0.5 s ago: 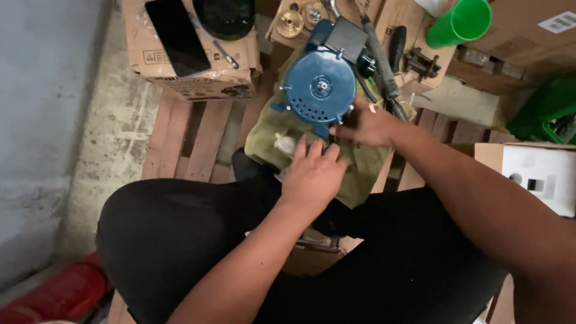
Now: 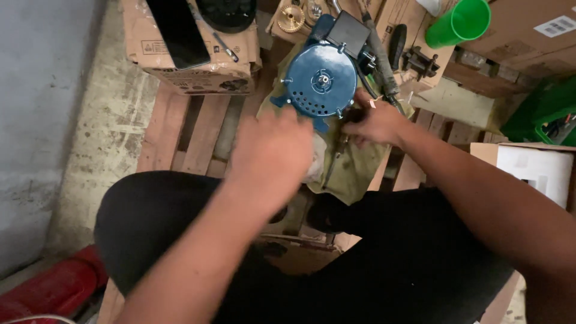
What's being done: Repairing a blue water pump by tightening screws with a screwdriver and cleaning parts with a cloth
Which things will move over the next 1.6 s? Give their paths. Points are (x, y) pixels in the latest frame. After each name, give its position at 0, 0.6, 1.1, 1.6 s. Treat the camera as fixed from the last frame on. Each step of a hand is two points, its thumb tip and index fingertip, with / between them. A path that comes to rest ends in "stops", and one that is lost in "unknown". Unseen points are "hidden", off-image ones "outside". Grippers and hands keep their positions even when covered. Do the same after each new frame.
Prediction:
black and orange screwdriver: (343, 138) (440, 92) (361, 72) (321, 85)
left hand: (297, 141)/(298, 141) (286, 94)/(304, 72) (307, 100)/(301, 99) unknown
right hand: (339, 134)/(343, 102) (451, 109)/(473, 59) (396, 85)/(394, 70) (338, 89)/(334, 76)

